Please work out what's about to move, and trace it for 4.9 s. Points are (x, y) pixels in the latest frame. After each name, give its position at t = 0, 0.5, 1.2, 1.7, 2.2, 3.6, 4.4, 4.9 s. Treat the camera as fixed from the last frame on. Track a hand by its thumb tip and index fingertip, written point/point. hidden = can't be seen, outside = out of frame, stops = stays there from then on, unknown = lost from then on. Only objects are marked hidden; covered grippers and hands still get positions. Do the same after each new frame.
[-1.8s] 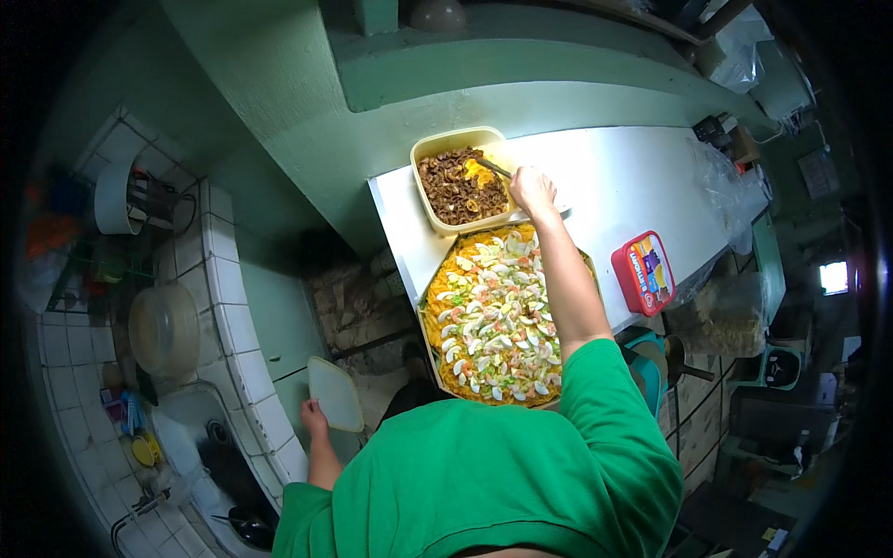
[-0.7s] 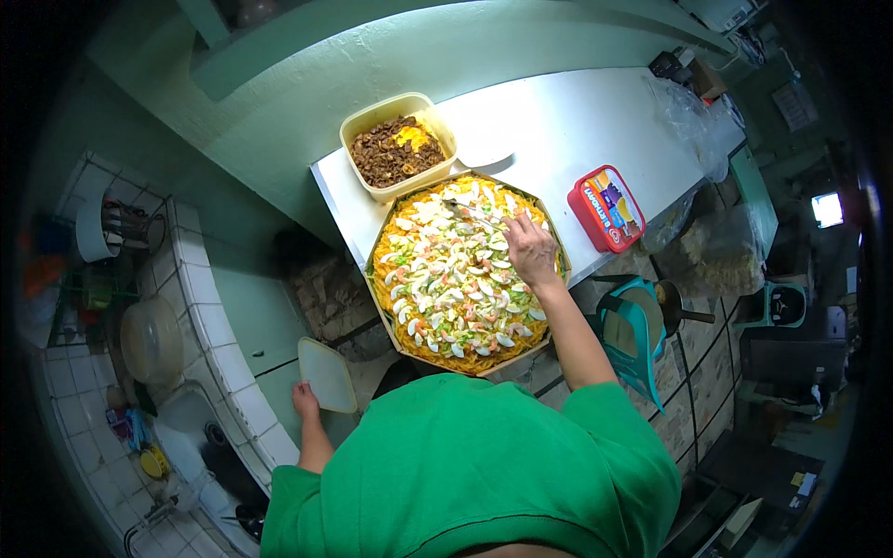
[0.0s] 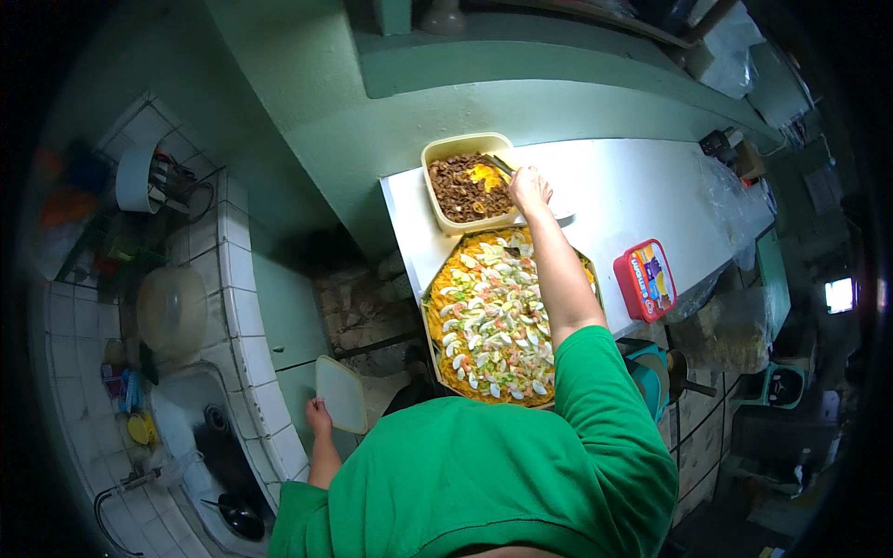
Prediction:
metal tongs: (504, 166) (518, 207) (504, 291) (512, 267) (501, 190) (510, 191) (509, 183) (579, 275)
right hand: (515, 174)/(520, 177) (549, 226)/(549, 226) (531, 305)/(534, 305) (542, 284)/(542, 286) (516, 197)/(521, 201) (525, 194)/(530, 197) (540, 197)/(539, 197) (603, 294)/(602, 293)

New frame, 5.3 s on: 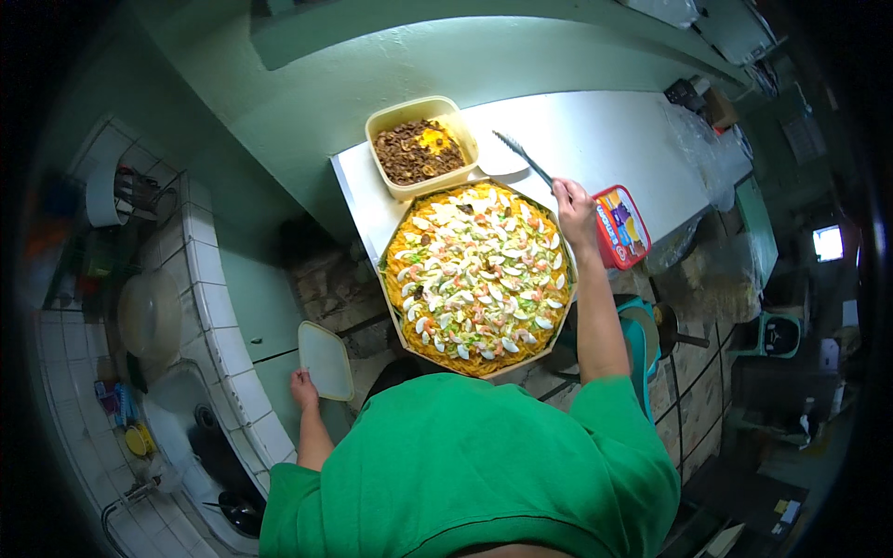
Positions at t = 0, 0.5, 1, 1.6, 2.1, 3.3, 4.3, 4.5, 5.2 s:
metal tongs: (527, 159) (451, 131) (451, 126) (566, 246) (531, 168) (583, 262) (587, 299) (590, 313) (541, 173)
right hand: (555, 184)/(553, 182) (469, 139)/(472, 140) (467, 130)/(471, 133) (586, 266)/(587, 263) (550, 206)/(550, 199) (610, 277)/(609, 277) (608, 318)/(609, 312) (612, 337)/(614, 330) (568, 220)/(570, 207)

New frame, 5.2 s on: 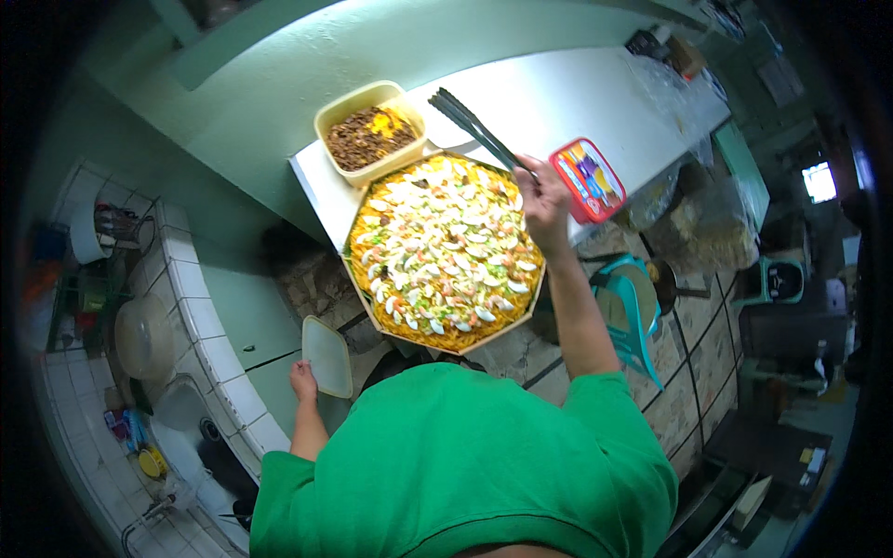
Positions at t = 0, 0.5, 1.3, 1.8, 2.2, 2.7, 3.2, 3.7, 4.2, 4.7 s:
metal tongs: (480, 131) (377, 111) (385, 110) (428, 206) (455, 310) (441, 121) (402, 146) (406, 135) (508, 320) (504, 264)
translucent plastic container lid: (326, 357) (322, 368) (314, 366) (321, 379) (329, 370) (324, 364) (318, 370) (314, 350) (330, 374) (329, 363)
left hand: (305, 359)/(304, 362) (304, 373)/(303, 375) (296, 374)/(296, 375) (300, 381)/(300, 384) (309, 374)/(308, 376) (305, 366)/(305, 370) (301, 370)/(300, 372) (296, 355)/(296, 358) (310, 374)/(307, 377) (307, 368)/(307, 370)
right hand: (517, 173)/(517, 160) (396, 115)/(404, 115) (398, 109)/(406, 111) (471, 202)/(469, 199) (492, 312)/(491, 305) (468, 139)/(468, 135) (416, 139)/(426, 139) (441, 138)/(446, 141) (543, 334)/(542, 330) (543, 279)/(541, 273)

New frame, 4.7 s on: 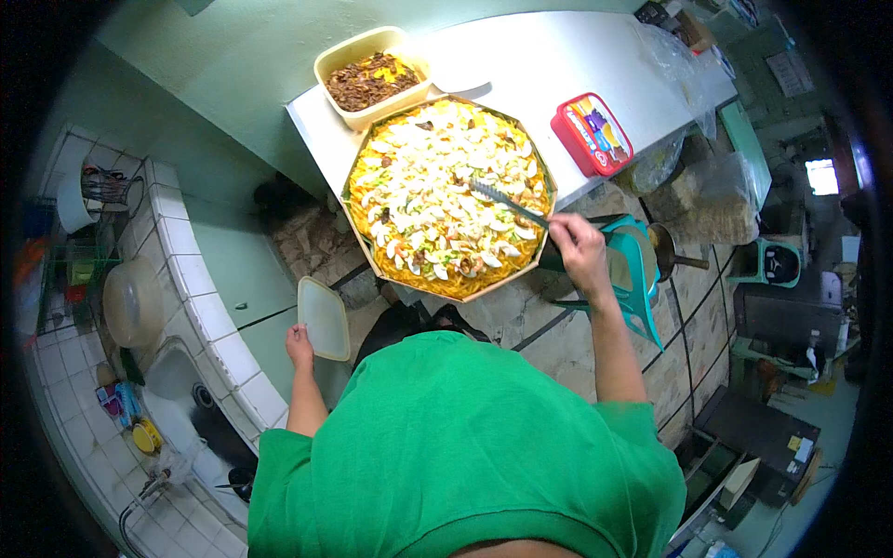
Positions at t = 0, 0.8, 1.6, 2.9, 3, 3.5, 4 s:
metal tongs: (513, 206) (390, 56) (546, 248) (555, 199) (559, 194) (537, 115) (390, 76)
right hand: (554, 224)/(552, 218) (403, 61)/(407, 60) (568, 254)/(579, 259) (581, 215)/(584, 217) (583, 211)/(584, 211) (577, 141)/(575, 136) (406, 87)/(411, 81)

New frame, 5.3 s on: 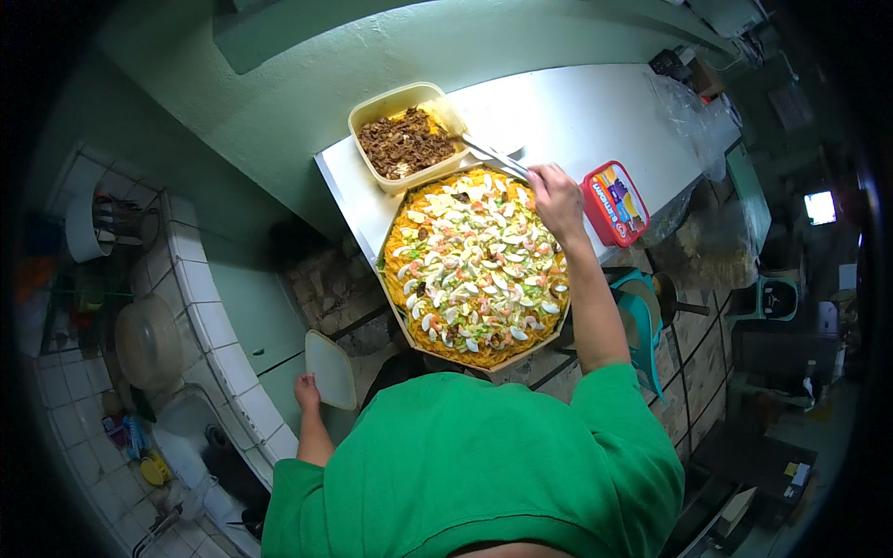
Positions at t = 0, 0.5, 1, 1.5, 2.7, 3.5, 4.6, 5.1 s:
metal tongs: (498, 156) (539, 221) (454, 140) (420, 149) (398, 150) (497, 244) (476, 137) (429, 130)
right hand: (528, 173)/(528, 172) (569, 238)/(570, 235) (471, 138)/(474, 140) (443, 131)/(447, 132) (421, 151)/(430, 153) (530, 261)/(529, 258) (508, 168)/(507, 165) (445, 136)/(455, 137)

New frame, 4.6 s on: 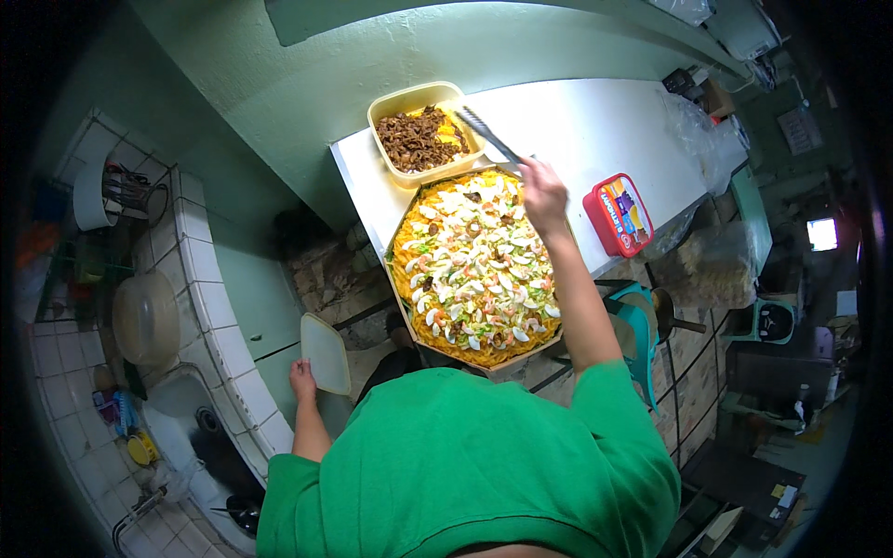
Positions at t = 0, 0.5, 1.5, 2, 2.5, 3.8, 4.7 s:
metal tongs: (493, 138) (446, 129) (488, 256) (489, 259) (492, 211) (418, 130) (494, 293)
translucent plastic container lid: (325, 354) (323, 371) (330, 366) (332, 374) (332, 372) (321, 355) (339, 364)
right hand: (522, 171)/(521, 168) (461, 136)/(471, 138) (522, 271)/(522, 265) (521, 273)/(520, 266) (526, 230)/(525, 225) (439, 138)/(443, 136) (526, 304)/(526, 301)

